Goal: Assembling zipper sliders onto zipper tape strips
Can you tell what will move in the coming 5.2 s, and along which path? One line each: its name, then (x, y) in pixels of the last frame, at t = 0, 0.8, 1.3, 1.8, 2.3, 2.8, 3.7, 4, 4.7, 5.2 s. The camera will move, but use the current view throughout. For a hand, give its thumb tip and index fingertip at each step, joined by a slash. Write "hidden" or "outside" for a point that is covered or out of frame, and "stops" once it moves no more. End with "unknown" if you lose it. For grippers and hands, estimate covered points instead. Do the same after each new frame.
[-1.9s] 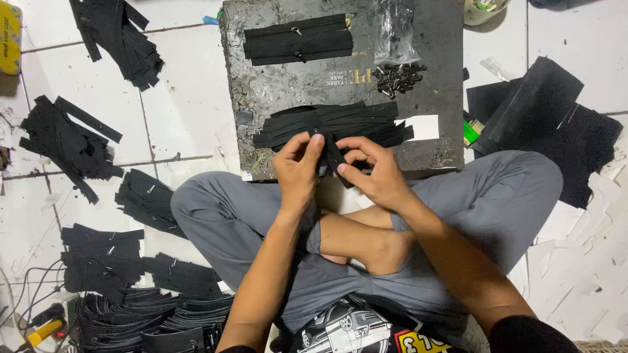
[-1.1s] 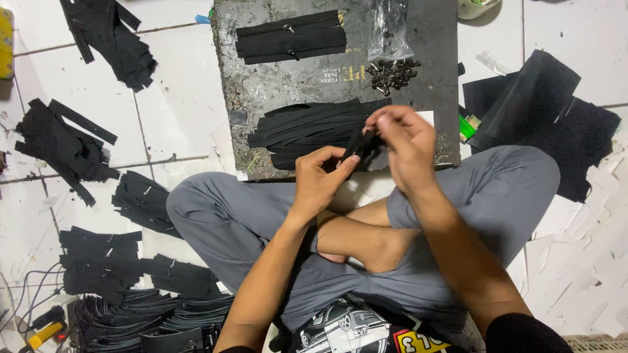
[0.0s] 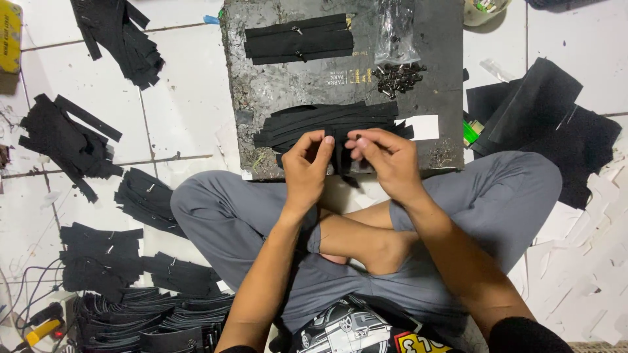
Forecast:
black zipper tape strip: (339, 157) (347, 153) (338, 152) (338, 156) (338, 159) (338, 154) (349, 159) (350, 161) (351, 164) (346, 155)
small metal zipper slider: hidden (362, 132) (358, 143) (356, 150) (356, 156) (345, 140) (355, 145) (355, 149) (356, 156) (350, 145)
left hand: (328, 140)/(333, 140) (342, 147)/(344, 145) (346, 152)/(345, 148) (345, 154)/(344, 154) (350, 159)/(347, 157) (345, 146)/(345, 148) (345, 153)/(345, 153) (346, 156)/(347, 156) stops
right hand: (362, 140)/(352, 138) (366, 133)/(359, 137) (359, 149)/(359, 153) (358, 156)/(358, 159) (358, 159)/(357, 162) (353, 146)/(348, 143) (361, 145)/(360, 148) (360, 150)/(358, 152) (360, 155)/(358, 159) (357, 146)/(354, 143)

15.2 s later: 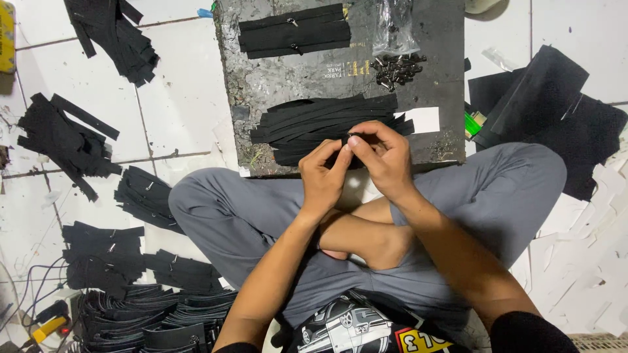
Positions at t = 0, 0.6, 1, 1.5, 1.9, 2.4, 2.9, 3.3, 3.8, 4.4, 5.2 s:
black zipper tape strip: (348, 147) (348, 147) (349, 149) (347, 156) (349, 157) (335, 144) (338, 143) (337, 141) (334, 146) (331, 144) (349, 128)
left hand: (347, 146)/(353, 147) (348, 146)/(355, 148) (342, 146)/(350, 145) (336, 140)/(341, 140) (340, 140)/(342, 138) (307, 127)/(310, 125) (310, 127)/(305, 124) (309, 127)/(304, 125) (325, 134)/(318, 129) (299, 125)/(295, 122) (348, 146)/(339, 119)
right hand: (352, 141)/(352, 135) (354, 139)/(353, 137) (353, 140)/(352, 138) (350, 147)/(350, 146) (348, 149)/(350, 147) (343, 158)/(341, 130) (345, 155)/(346, 125) (346, 154)/(345, 127) (343, 150)/(339, 144) (352, 152)/(343, 150) (353, 138)/(353, 134)

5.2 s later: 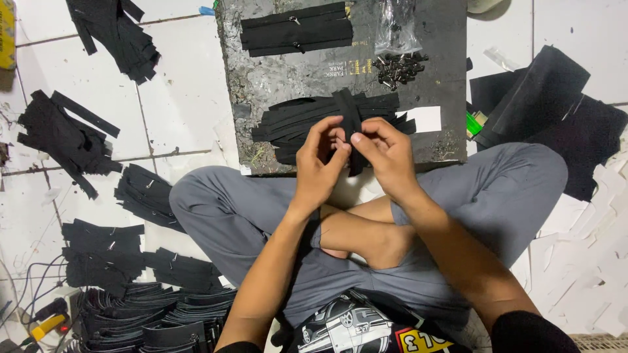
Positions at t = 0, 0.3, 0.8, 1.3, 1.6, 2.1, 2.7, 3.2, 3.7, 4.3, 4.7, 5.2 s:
black zipper tape strip: (350, 127) (358, 124) (370, 135) (366, 138) (362, 142) (357, 142) (360, 148) (358, 149) (357, 149) (355, 145) (358, 139) (353, 147)
left hand: (349, 145)/(340, 118) (354, 148)/(347, 129) (366, 159)/(358, 136) (362, 155)/(360, 147) (358, 151)/(360, 146) (357, 153)/(359, 147) (360, 155)/(361, 153) (362, 155)/(362, 155) (361, 155)/(360, 155) (359, 151)/(360, 147) (359, 149)/(361, 142) (355, 152)/(356, 150)
right hand: (354, 138)/(354, 134) (351, 138)/(351, 137) (370, 128)/(370, 127) (371, 134)/(371, 134) (363, 138)/(364, 139) (361, 138)/(360, 138) (362, 142)/(362, 142) (362, 143)/(361, 142) (362, 143)/(361, 142) (358, 138)/(358, 138) (362, 134)/(362, 130) (355, 142)/(356, 137)

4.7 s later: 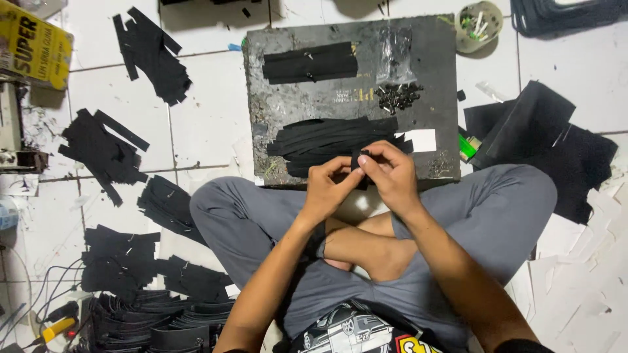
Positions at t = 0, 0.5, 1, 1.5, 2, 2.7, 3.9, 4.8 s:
black zipper tape strip: (359, 165) (355, 172) stops
left hand: (360, 173)/(362, 167) (357, 176)/(357, 174) stops
right hand: (362, 160)/(363, 157) (357, 167)/(358, 163) (359, 167)/(357, 167) (358, 168)/(357, 168) stops

